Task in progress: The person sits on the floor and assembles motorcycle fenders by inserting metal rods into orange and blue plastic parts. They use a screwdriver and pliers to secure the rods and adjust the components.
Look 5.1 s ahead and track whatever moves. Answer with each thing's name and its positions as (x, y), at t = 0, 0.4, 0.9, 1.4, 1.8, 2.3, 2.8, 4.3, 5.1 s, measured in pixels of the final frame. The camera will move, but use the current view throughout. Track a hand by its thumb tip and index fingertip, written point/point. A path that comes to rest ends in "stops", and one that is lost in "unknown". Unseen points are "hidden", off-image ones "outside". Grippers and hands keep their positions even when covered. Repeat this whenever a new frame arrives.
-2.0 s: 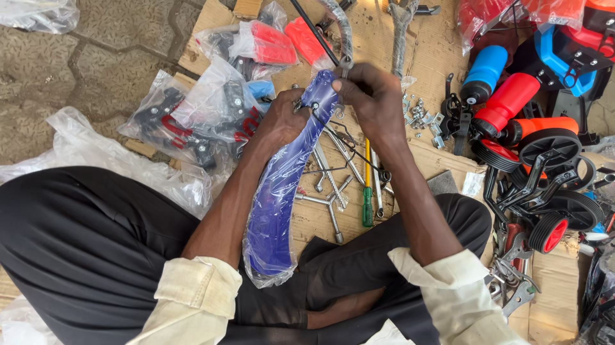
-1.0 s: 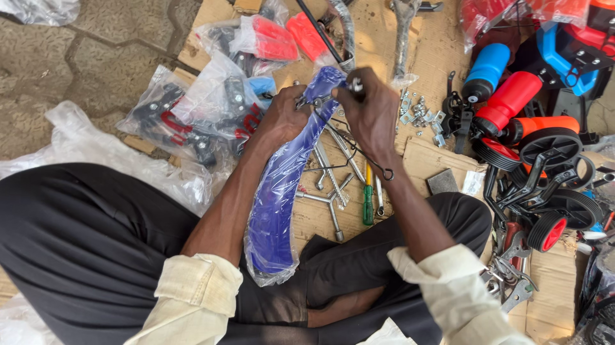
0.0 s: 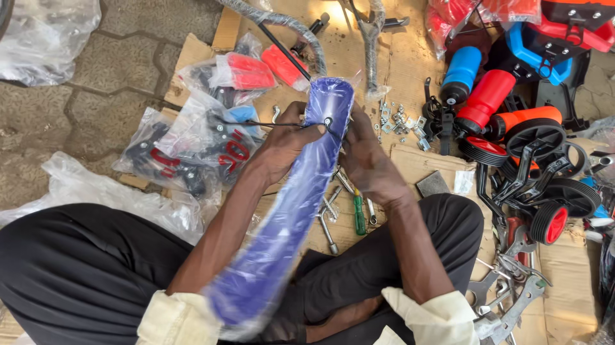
blue plastic-wrapped fender with wire stays: (288, 211) (324, 204) (313, 87) (284, 41) (252, 17) (242, 22) (244, 21) (239, 28) (240, 30)
yellow screwdriver with green handle: (357, 199) (357, 199) (357, 199) (357, 199) (357, 163) (345, 166) (307, 151) (298, 151) (287, 148)
left hand: (322, 130)/(318, 112) (364, 157)/(331, 124) (344, 105)/(315, 69) (305, 73)/(301, 48) (273, 52)/(269, 24) (270, 50)/(269, 31) (266, 52)/(260, 33) (259, 69)/(256, 41) (259, 69)/(256, 47)
right hand: (362, 146)/(348, 101) (395, 95)/(389, 77) (352, 28)/(402, 22) (297, 70)/(343, 14) (348, 206)/(363, 185) (334, 202)/(336, 188) (318, 199)/(328, 169) (308, 201)/(316, 185) (301, 196)/(315, 172)

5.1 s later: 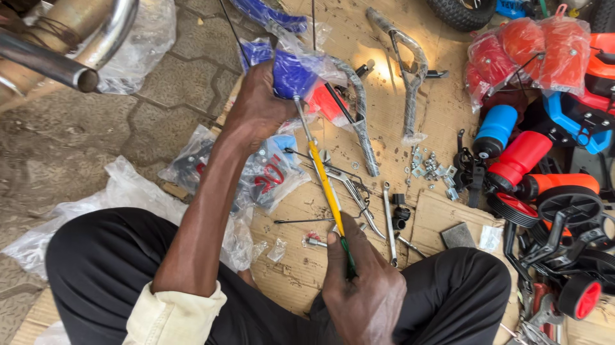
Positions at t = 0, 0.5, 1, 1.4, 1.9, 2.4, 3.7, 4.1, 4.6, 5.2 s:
blue plastic-wrapped fender with wire stays: (291, 74) (295, 75) (293, 78) (294, 72) (291, 68) (293, 75) (375, 116) (375, 108) (334, 89) (350, 112)
yellow screwdriver with green handle: (327, 190) (320, 190) (313, 197) (322, 189) (320, 185) (317, 191) (551, 75) (465, 8) (432, 105) (495, 3)
left hand: (302, 110)/(303, 90) (304, 114)/(307, 88) (309, 112)/(307, 89) (308, 102)/(313, 80) (305, 102)/(302, 79) (301, 109)/(306, 84) (273, 81)/(292, 92) (384, 118)/(381, 85) (341, 58)/(354, 20) (377, 57)/(378, 55)
right hand: (333, 236)/(348, 214) (330, 236)/(320, 233) (339, 238)/(310, 239) (329, 234)/(327, 227) (325, 233)/(338, 216) (325, 235)/(317, 230) (497, 106)/(502, 90) (419, 33)/(421, 20) (504, 55)/(523, 31) outside

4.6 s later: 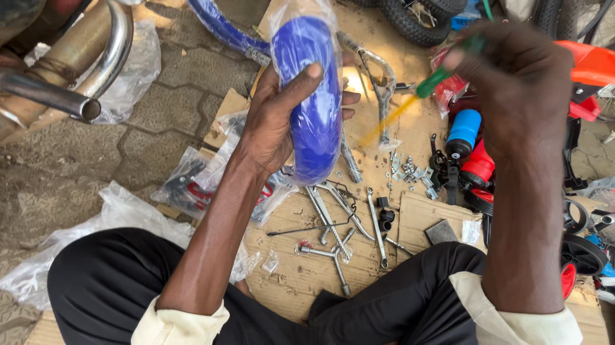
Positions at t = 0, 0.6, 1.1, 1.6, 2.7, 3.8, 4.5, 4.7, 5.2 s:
blue plastic-wrapped fender with wire stays: (312, 101) (327, 120) (334, 125) (345, 125) (352, 118) (303, 93) (309, 79) (308, 84) (315, 105)
yellow screwdriver with green handle: (399, 110) (445, 22) (412, 29) (399, 39) (430, 49) hidden (368, 173) stops
thin black wire fender stay: (350, 205) (350, 205) (350, 205) (350, 205) (350, 205) (350, 205) (346, 199) (345, 197) (351, 148)
left hand: (315, 74)/(325, 42) (346, 72)/(348, 70) (356, 67)/(361, 70) (369, 71)/(374, 79) (375, 41)/(373, 62) (337, 86)/(333, 72) (338, 111)/(329, 95) (326, 130)/(320, 120) (315, 147)/(296, 150)
right hand: (452, 65)/(465, 45) outside outside/(598, 81) outside/(597, 79) outside/(606, 0) (567, 38)/(540, 41) (341, 215)/(347, 205) (338, 218)/(342, 210) (340, 192)/(366, 172)

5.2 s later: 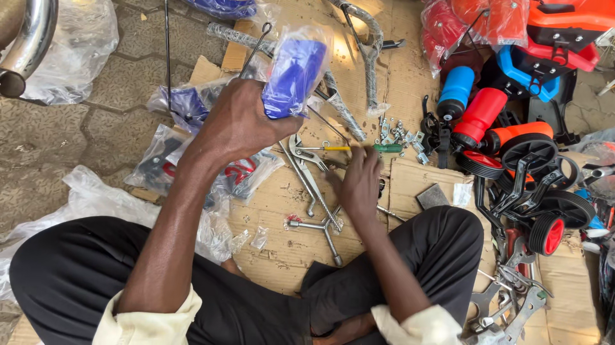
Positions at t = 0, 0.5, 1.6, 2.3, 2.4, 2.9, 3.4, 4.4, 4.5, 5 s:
blue plastic-wrapped fender with wire stays: (288, 79) (291, 83) (288, 74) (304, 94) (303, 89) (295, 81) (234, 40) (247, 109) (210, 115) (181, 79)
blue plastic-wrapped fender: (223, 8) (223, 8) (223, 8) (223, 8) (223, 8) (223, 8) (223, 8) (223, 8) (223, 8) outside
silver slip-joint pliers: (309, 171) (310, 170) (331, 178) (316, 179) (308, 176) (293, 170) (303, 186) stops
thin black wire fender stay: (332, 125) (330, 165) (330, 165) (330, 165) (330, 165) (330, 165) hidden hidden hidden hidden
left hand: (292, 126)/(272, 130) (291, 125)/(271, 128) (290, 118)/(271, 114) (294, 116)/(290, 78) (290, 114)/(290, 72) (284, 107)/(278, 70) (282, 63)/(261, 33) (181, 85)/(158, 82) (170, 81)/(162, 85) (136, 67)/(142, 104)
right hand: (326, 172)/(352, 149) (328, 205)/(340, 179) (336, 208)/(319, 184) (308, 196)/(284, 213) (297, 193)/(275, 213) (281, 189)/(263, 197) (278, 203)/(328, 160) (293, 168)/(308, 129) (276, 162)/(279, 123) (238, 46)/outside

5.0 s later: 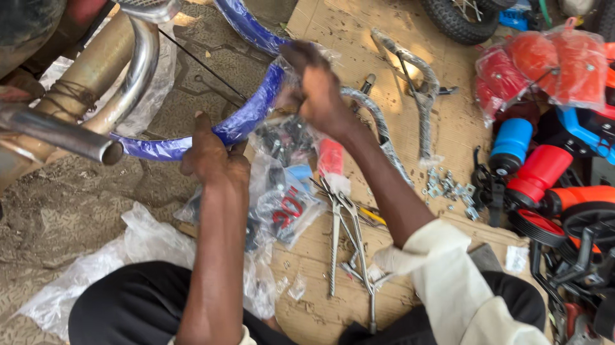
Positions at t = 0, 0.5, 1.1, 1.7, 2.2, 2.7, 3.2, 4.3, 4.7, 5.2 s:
blue plastic-wrapped fender with wire stays: (235, 125) (224, 121) (189, 128) stops
blue plastic-wrapped fender: (245, 27) (267, 44) (357, 163) (420, 201) (395, 200) (400, 200) (390, 184) (387, 186) (375, 182) (367, 182)
small silver screw: hidden hidden hidden hidden hidden hidden (447, 202) (375, 189) (375, 180) (374, 187)
left hand: (199, 116)/(197, 147) (179, 108)/(185, 115) (312, 114)/(349, 107) (388, 184)/(379, 158) (372, 205)/(372, 186) (377, 211)/(373, 196) (377, 197)/(368, 179) (377, 191)/(367, 173) (373, 188)/(365, 169) (372, 189)/(365, 171)
right hand: (293, 98)/(285, 55) (320, 57)/(318, 54) (372, 229)/(363, 220) (425, 224)/(422, 218) (435, 189)/(435, 184) (429, 187)/(431, 187) (429, 195)/(431, 192) (378, 190)/(376, 185) (379, 175)/(369, 176) (382, 194)/(371, 183)

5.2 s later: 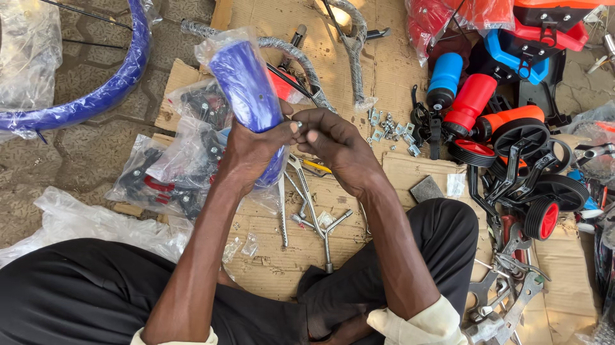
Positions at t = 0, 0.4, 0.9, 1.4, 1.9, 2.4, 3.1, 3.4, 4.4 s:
blue plastic-wrapped fender: (252, 101) (264, 100) (268, 104) (285, 105) (291, 102) (296, 106) (272, 103) (263, 186) (265, 201)
small silver screw: (299, 126) (311, 135) (309, 123) (307, 108) (306, 108) hidden hidden hidden hidden
left hand: (297, 128)/(289, 112) (303, 130)/(297, 117) (298, 141)/(301, 128) (309, 144)/(312, 134) (310, 146)/(311, 141) (314, 146)/(307, 144) (270, 115)/(261, 77) (276, 133)/(281, 113) (292, 162)/(291, 156)
right hand: (306, 131)/(296, 123) (320, 135)/(318, 138) (328, 178)/(329, 178) (312, 116)/(312, 105) (313, 112)/(312, 103) (309, 114)/(320, 102) (301, 99)/(299, 93) (292, 122)/(312, 98) (297, 160)/(294, 152)

